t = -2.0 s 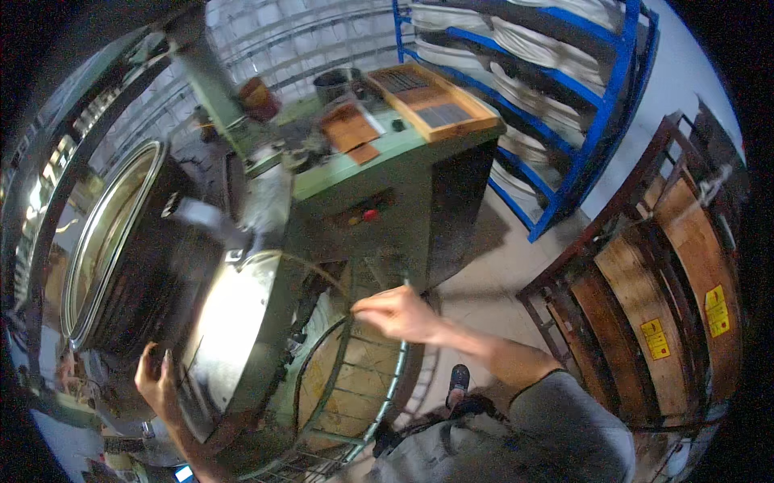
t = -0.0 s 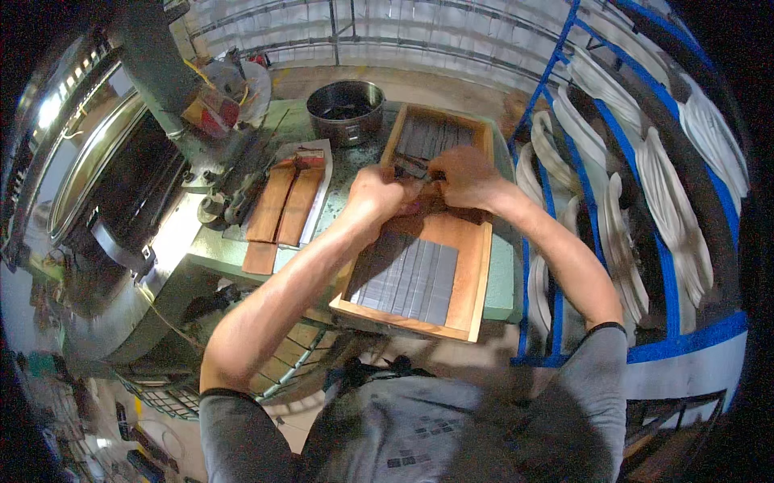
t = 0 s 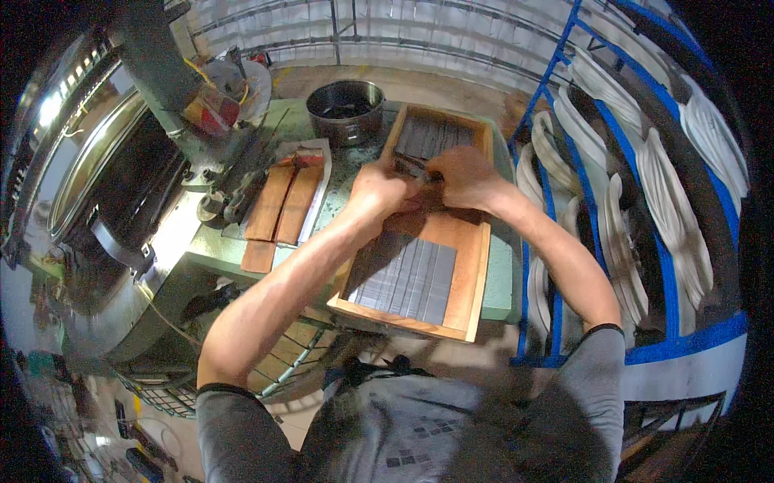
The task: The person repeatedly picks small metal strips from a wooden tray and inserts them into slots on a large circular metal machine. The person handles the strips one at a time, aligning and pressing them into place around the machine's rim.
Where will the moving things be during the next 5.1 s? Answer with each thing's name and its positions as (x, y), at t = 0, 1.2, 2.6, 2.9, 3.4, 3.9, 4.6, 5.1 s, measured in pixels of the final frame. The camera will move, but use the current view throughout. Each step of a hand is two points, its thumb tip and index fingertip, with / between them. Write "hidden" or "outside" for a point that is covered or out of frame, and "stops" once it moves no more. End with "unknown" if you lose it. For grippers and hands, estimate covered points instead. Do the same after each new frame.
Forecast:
thin strip of stacked metal needles: (414, 167) hidden (159, 410) (143, 401) (146, 385) (150, 385) (147, 384) (146, 392)
thin strip of stacked metal needles: (410, 168) hidden (163, 410) (147, 401) (150, 385) (154, 386) (151, 385) (150, 393)
left hand: (424, 183)/(418, 181) (427, 271)/(422, 247) (163, 422)/(164, 414) (145, 409)/(147, 402) (145, 394)/(148, 381) (142, 385)/(146, 372) (145, 395)/(150, 381) (152, 406)/(154, 394)
right hand: (439, 186)/(435, 177) (441, 227)/(437, 201) (148, 394)/(155, 396) (133, 388)/(141, 390) (141, 374)/(145, 369) (152, 379)/(152, 373) (143, 371)/(146, 369) (135, 372)/(142, 374)

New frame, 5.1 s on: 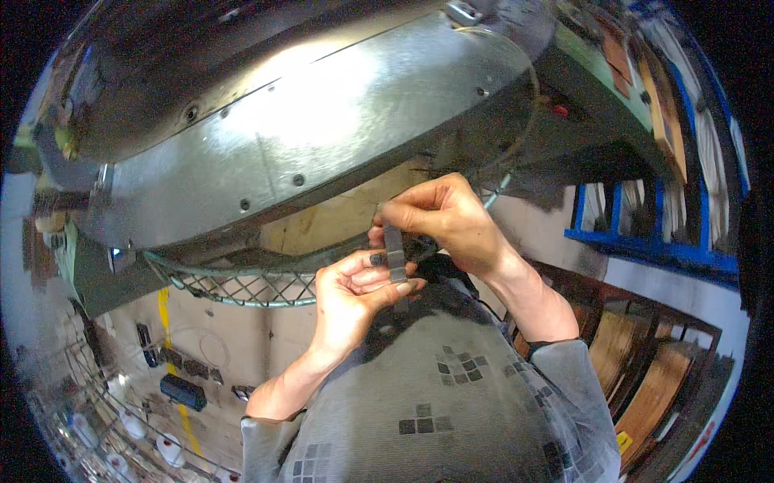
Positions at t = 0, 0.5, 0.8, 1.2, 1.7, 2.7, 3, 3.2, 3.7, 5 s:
thin strip of stacked metal needles: (397, 257) (424, 267) (426, 267) (423, 264) (397, 242) (363, 126) (397, 60) (285, 20) outside outside
thin strip of stacked metal needles: (392, 257) (418, 266) (418, 266) (415, 263) (389, 243) (354, 124) (346, 122) stops
left hand: (405, 284)/(401, 258) (427, 297)/(425, 269) (427, 297)/(423, 267) (426, 293)/(422, 263) (402, 262)/(397, 234) (362, 203)/(373, 134) (316, 128)/(297, 84) (246, 0)/outside outside (248, 17)/outside
right hand: (384, 217)/(378, 221) (418, 235)/(411, 226) (419, 234)/(413, 226) (414, 229)/(407, 220) (421, 216)/(411, 207) (389, 162)/(377, 155) (430, 104)/(420, 73) (322, 46)/(315, 33) (257, 8)/(265, 12) outside/(281, 5)

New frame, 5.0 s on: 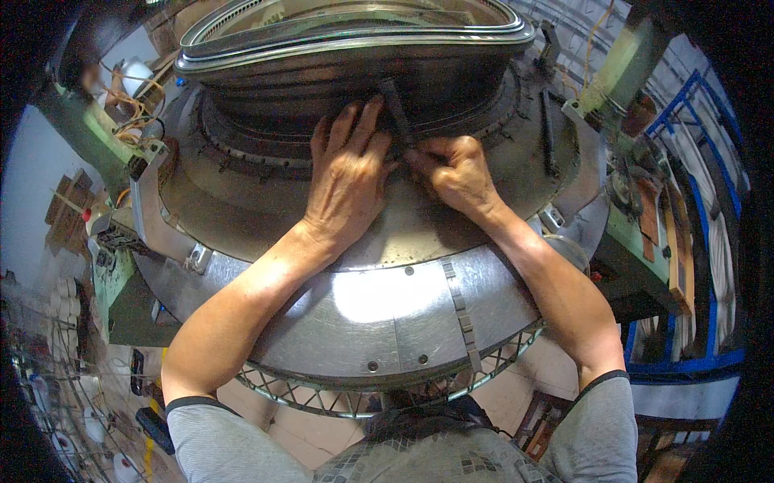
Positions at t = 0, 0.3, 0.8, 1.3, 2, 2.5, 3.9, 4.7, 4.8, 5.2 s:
thin strip of stacked metal needles: (404, 132) (405, 131) (405, 130) (404, 130) (383, 150) (388, 155) (402, 122) stops
left hand: (382, 166)/(385, 135) (381, 165)/(384, 140) (381, 168)/(384, 143) (375, 155)/(385, 124) (383, 142)/(364, 121) (390, 150)/(374, 127) (381, 171)/(387, 133) (376, 172)/(389, 139) (378, 175)/(388, 139) (383, 176)/(390, 141)
right hand: (410, 154)/(410, 163) (410, 155)/(411, 163) (415, 159)/(414, 163) (417, 160)/(414, 162) (395, 184)/(392, 188) (389, 175)/(382, 169) (407, 135)/(406, 135) stops

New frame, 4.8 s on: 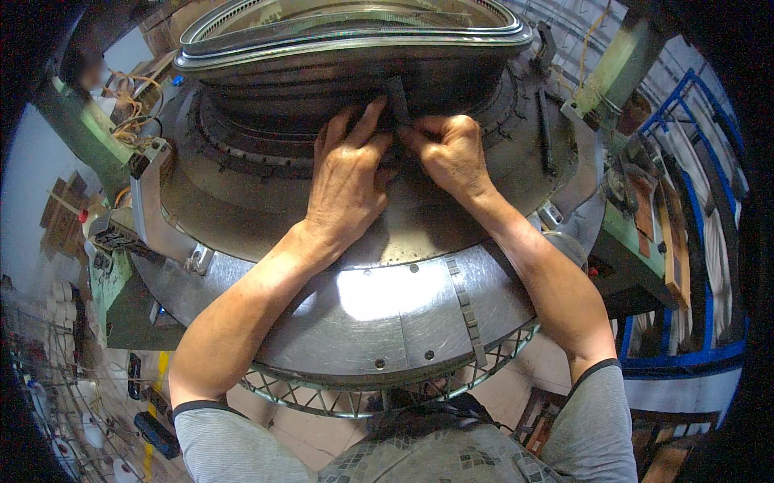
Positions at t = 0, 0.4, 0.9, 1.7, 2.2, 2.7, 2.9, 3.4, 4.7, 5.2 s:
left hand: (379, 173)/(389, 138) (384, 175)/(392, 140) (386, 176)/(392, 142) (376, 168)/(389, 148) (376, 168)/(391, 148) (375, 170)/(387, 151) (374, 170)/(387, 151) (374, 170)/(387, 149) (342, 152)/(383, 102) (340, 150)/(396, 97)
right hand: (407, 133)/(408, 134) (408, 133)/(406, 133) (412, 135)/(408, 133) (417, 140)/(407, 132) (411, 135)/(406, 132) (405, 131)/(407, 130) (421, 142)/(411, 135) (407, 130)/(410, 133) (389, 131)/(395, 135) (399, 164)/(401, 158)

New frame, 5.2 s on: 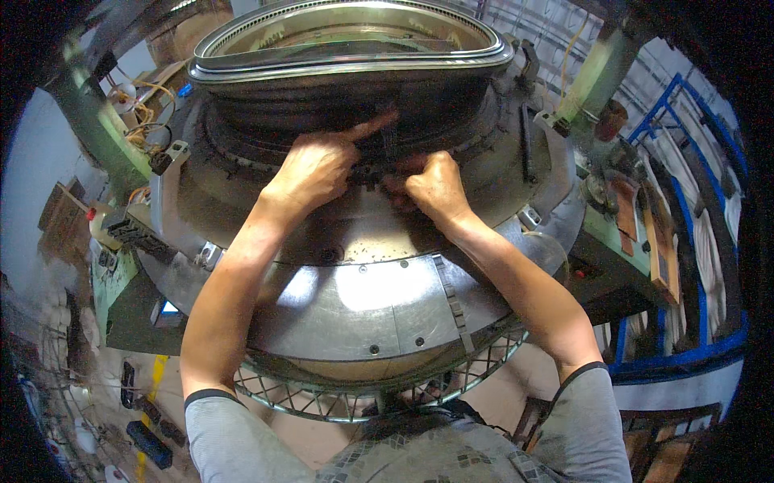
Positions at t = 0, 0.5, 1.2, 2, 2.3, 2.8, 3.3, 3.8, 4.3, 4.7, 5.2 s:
thin strip of stacked metal needles: (389, 139) (382, 158) (387, 115) hidden hidden hidden hidden hidden hidden hidden hidden
thin strip of stacked metal needles: (455, 304) (455, 304) (455, 304) (455, 304) (455, 304) (455, 304) (455, 304) (455, 304) (455, 304) (455, 304) (469, 271)
left hand: (339, 161)/(389, 114) (349, 172)/(387, 130) (341, 146)/(335, 134) (340, 147)/(331, 131) (338, 143)/(333, 132) (339, 136)/(352, 114) (327, 141)/(380, 88) (341, 148)/(360, 129) (337, 148)/(369, 124) (319, 179)/(353, 152) (431, 262)/(428, 236)
right hand: (392, 175)/(394, 170) (405, 184)/(411, 189) (383, 131)/(389, 129) (383, 120)/(407, 120) (380, 126)/(402, 127) (392, 136)/(400, 138) (383, 133)/(396, 135) (394, 118)/(382, 111) (412, 113)/(399, 107) (496, 306)/(490, 300) (473, 317)/(477, 288)

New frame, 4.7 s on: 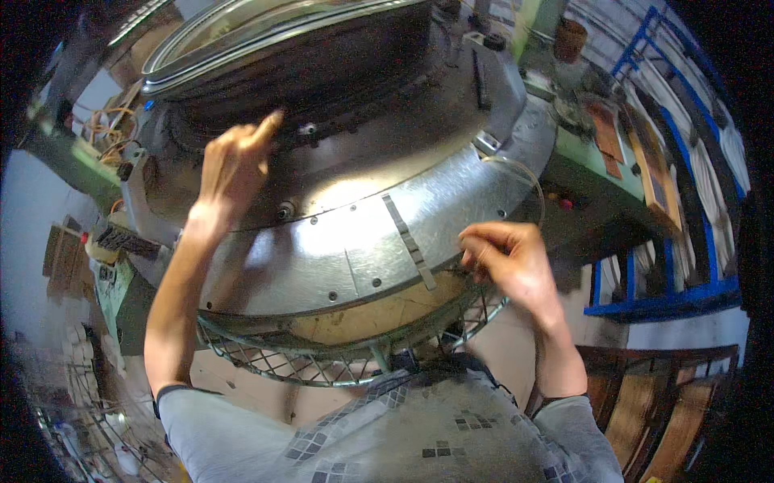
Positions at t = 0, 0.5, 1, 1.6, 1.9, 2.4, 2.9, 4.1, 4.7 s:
thin strip of stacked metal needles: (410, 242) (420, 205) (344, 113) (353, 91) (333, 93) (336, 91) (351, 87) (351, 87) (334, 103)
left hand: (266, 148)/(291, 116) (368, 200)/(363, 175) (341, 101)/(336, 95) (309, 85)/(306, 76) (332, 86)/(325, 78) (337, 84)/(326, 75) (304, 104)/(317, 92) (313, 112)/(322, 102) (328, 88)/(321, 77)
right hand: (461, 239)/(456, 234) (430, 252)/(433, 221) (358, 131)/(360, 129) (358, 111)/(358, 112) (346, 117)/(344, 122) (344, 117)/(347, 131) (356, 106)/(357, 113) (357, 106)/(357, 108) (345, 129)/(345, 130)

